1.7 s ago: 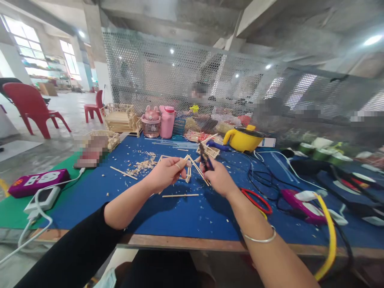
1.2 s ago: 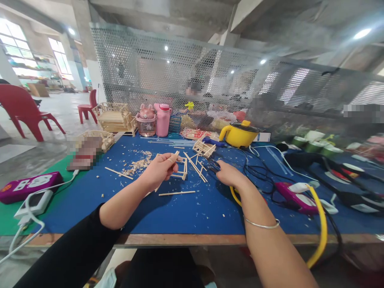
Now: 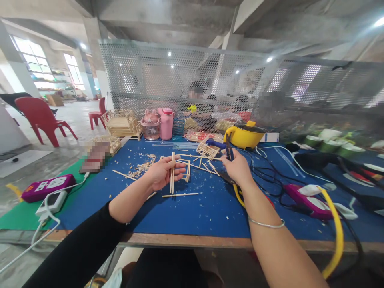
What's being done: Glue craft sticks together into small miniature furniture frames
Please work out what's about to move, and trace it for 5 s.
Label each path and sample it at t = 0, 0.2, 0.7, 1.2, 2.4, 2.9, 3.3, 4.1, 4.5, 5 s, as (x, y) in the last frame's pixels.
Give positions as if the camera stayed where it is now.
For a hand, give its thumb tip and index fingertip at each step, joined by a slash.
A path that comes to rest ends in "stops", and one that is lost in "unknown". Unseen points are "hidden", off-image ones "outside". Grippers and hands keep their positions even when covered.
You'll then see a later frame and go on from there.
blue-handled cutting pliers: (229, 153) (241, 147) (214, 154) (230, 151) (227, 158) (229, 154) (221, 155) (189, 175) (191, 173) (190, 171)
bunch of short craft sticks: (172, 173) (171, 175) (179, 197) (183, 192) (179, 186) (178, 190) (182, 192) (174, 164) (174, 162) (171, 161)
long craft stick: (210, 159) (209, 163) (194, 182) (197, 175) (203, 172) (198, 177) (194, 179) (172, 152) (170, 151) (168, 150)
left hand: (178, 162)/(179, 158) (177, 164)/(180, 161) (196, 189)/(197, 189) (198, 184)/(197, 184) (188, 182)/(193, 179) (192, 184)/(195, 184) (195, 184)/(198, 183) (177, 157)/(178, 155) (178, 157)/(176, 155) (178, 155)/(174, 153)
right hand: (222, 157)/(221, 153) (224, 155)/(223, 148) (208, 164)/(204, 156) (212, 158)/(214, 149) (238, 146)/(236, 150) (226, 147)/(227, 153) (212, 151)/(211, 157) (174, 186)/(181, 172) (176, 184)/(182, 170) (178, 176)/(177, 172)

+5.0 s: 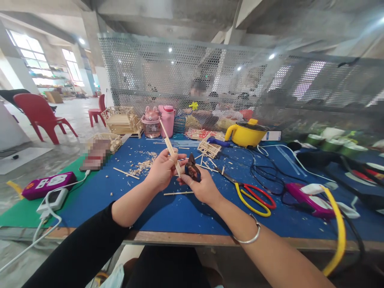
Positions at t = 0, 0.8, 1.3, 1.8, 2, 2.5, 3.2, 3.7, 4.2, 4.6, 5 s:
blue-handled cutting pliers: (192, 169) (193, 167) (188, 174) (202, 159) (201, 162) (201, 168) (201, 169) (194, 166) (197, 166) (194, 166) (213, 151)
bunch of short craft sticks: (173, 158) (176, 158) (174, 166) (173, 168) (175, 174) (174, 179) (173, 179) (172, 175) (178, 166) (178, 166) (174, 174)
long craft stick: (170, 147) (174, 148) (172, 151) (175, 154) (179, 161) (182, 166) (182, 168) (183, 160) (184, 159) (184, 159) hidden
left hand: (180, 153)/(176, 151) (182, 153)/(180, 150) (177, 146)/(177, 148) (180, 151)/(181, 153) (184, 157)/(187, 162) (194, 163)/(190, 171) (194, 165)/(189, 172) (190, 162)/(186, 170) (188, 162)/(185, 173) (189, 162)/(186, 170) (189, 160)/(189, 164)
right hand: (180, 174)/(179, 170) (179, 177)/(181, 172) (177, 182)/(178, 181) (197, 166)/(193, 160) (205, 173)/(195, 163) (208, 179)/(194, 170) (207, 180)/(192, 171) (202, 176)/(192, 165) (203, 176)/(191, 167) (198, 173)/(189, 165) (210, 161)/(204, 154)

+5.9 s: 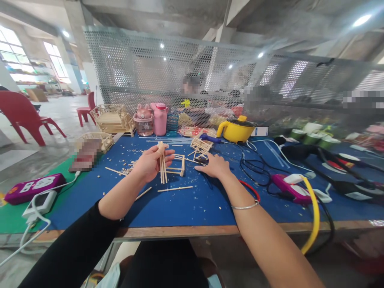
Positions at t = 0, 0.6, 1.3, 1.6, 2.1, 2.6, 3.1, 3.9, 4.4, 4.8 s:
bunch of short craft sticks: (163, 163) (176, 167) (171, 161) (173, 166) (183, 169) (184, 171) (186, 174) (181, 176) (175, 176) (179, 177)
rectangular craft stick frame: (172, 164) (172, 164) (169, 164) (173, 169) (176, 166) (174, 167) (174, 167) (175, 175) stops
left hand: (165, 148)/(167, 146) (182, 169)/(181, 152) (154, 159)/(152, 158) (159, 168)/(158, 162) (186, 174)/(184, 160) (183, 170)/(178, 174) (187, 172)/(183, 177) (187, 167)/(187, 173) (183, 172)/(189, 169) (182, 173)/(190, 165)
right hand: (197, 167)/(208, 155) (180, 166)/(181, 169) (186, 165)/(191, 172) (189, 168)/(195, 174) (187, 169)/(195, 176) (197, 155)/(200, 164) (190, 169)/(196, 177) (195, 166)/(190, 167) (192, 158)/(188, 165) (192, 161)/(186, 164)

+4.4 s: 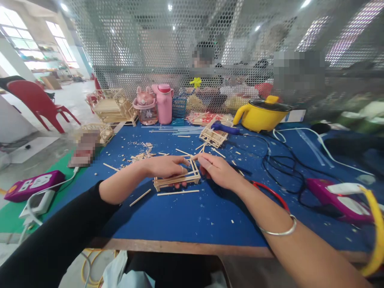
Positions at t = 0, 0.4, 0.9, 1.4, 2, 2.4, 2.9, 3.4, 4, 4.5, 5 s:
bunch of short craft sticks: (176, 178) (181, 180) (180, 178) (175, 176) (174, 182) (175, 172) (170, 186) (179, 175) (164, 173) (176, 187) (172, 190)
rectangular craft stick frame: (177, 174) (180, 173) (178, 173) (169, 165) stops
left hand: (187, 175)/(195, 169) (185, 176)/(196, 164) (188, 179)/(194, 157) (152, 174)/(146, 161) (152, 183)/(149, 169) (154, 180)/(153, 169) (153, 184)/(153, 183) (164, 195)/(171, 186) (145, 176)/(143, 173) (161, 181)/(164, 185) (154, 188)/(156, 189)
right hand: (199, 158)/(194, 164) (198, 160)/(192, 163) (193, 176)/(193, 177) (188, 174)/(190, 178) (192, 177)/(191, 185) (190, 170)/(189, 177) (187, 184)/(186, 187) (194, 172)/(192, 176) (180, 170)/(180, 175) (193, 186)/(193, 197) (209, 184)/(215, 183)

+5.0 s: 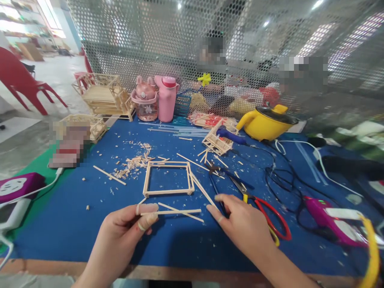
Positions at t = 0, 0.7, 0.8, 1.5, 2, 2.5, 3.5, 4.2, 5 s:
bunch of short craft sticks: (175, 212) (168, 186) (167, 188) (171, 189) (169, 189) (170, 194) (179, 194) (182, 194) (178, 194)
short craft stick: (205, 190) (200, 174) (200, 174) (200, 174) (200, 174) (200, 174) (200, 174) (210, 189) (171, 177)
left hand: (155, 211)/(155, 208) (139, 191)/(140, 182) (143, 193)/(145, 184) (146, 192)/(149, 187) (147, 195)/(149, 187) (145, 196)/(149, 187) (161, 208)/(175, 189) (160, 205)/(175, 191) (161, 201)/(174, 188)
right hand: (213, 202)/(219, 199) (195, 187)/(188, 188) (193, 189)/(186, 190) (196, 194)/(191, 186) (194, 188)/(187, 187) (195, 192)/(189, 194) (196, 191)/(188, 196) (213, 188)/(217, 195) (187, 181)/(191, 188)

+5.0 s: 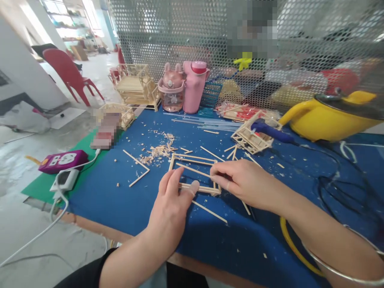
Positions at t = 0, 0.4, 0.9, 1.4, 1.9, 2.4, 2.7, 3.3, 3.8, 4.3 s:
bunch of short craft sticks: (201, 189) (201, 187) (204, 188) (203, 189) (202, 188) (193, 187) (194, 189) (191, 190) (191, 189) (199, 195)
rectangular craft stick frame: (194, 174) (194, 174) (194, 174) (194, 174) (194, 174) (194, 173) (192, 176) (192, 177) (191, 177) (201, 183)
short craft stick: (194, 170) (199, 182) (202, 185) hidden hidden hidden hidden hidden hidden hidden
left hand: (183, 193)/(197, 182) (179, 195)/(197, 184) (179, 195)/(197, 183) (182, 193)/(199, 183) (183, 194)/(199, 183) (170, 177)/(166, 162) (178, 181)/(172, 165) (169, 182)/(162, 167) (173, 182)/(163, 166) (174, 177)/(166, 156)
right hand: (213, 176)/(217, 185) (207, 180)/(210, 189) (210, 181)/(210, 188) (211, 181)/(210, 191) (219, 189)/(211, 193) (218, 188)/(214, 192) (218, 189)/(215, 192) (215, 190)/(213, 192) (216, 191)/(210, 189) (228, 201)/(219, 203)

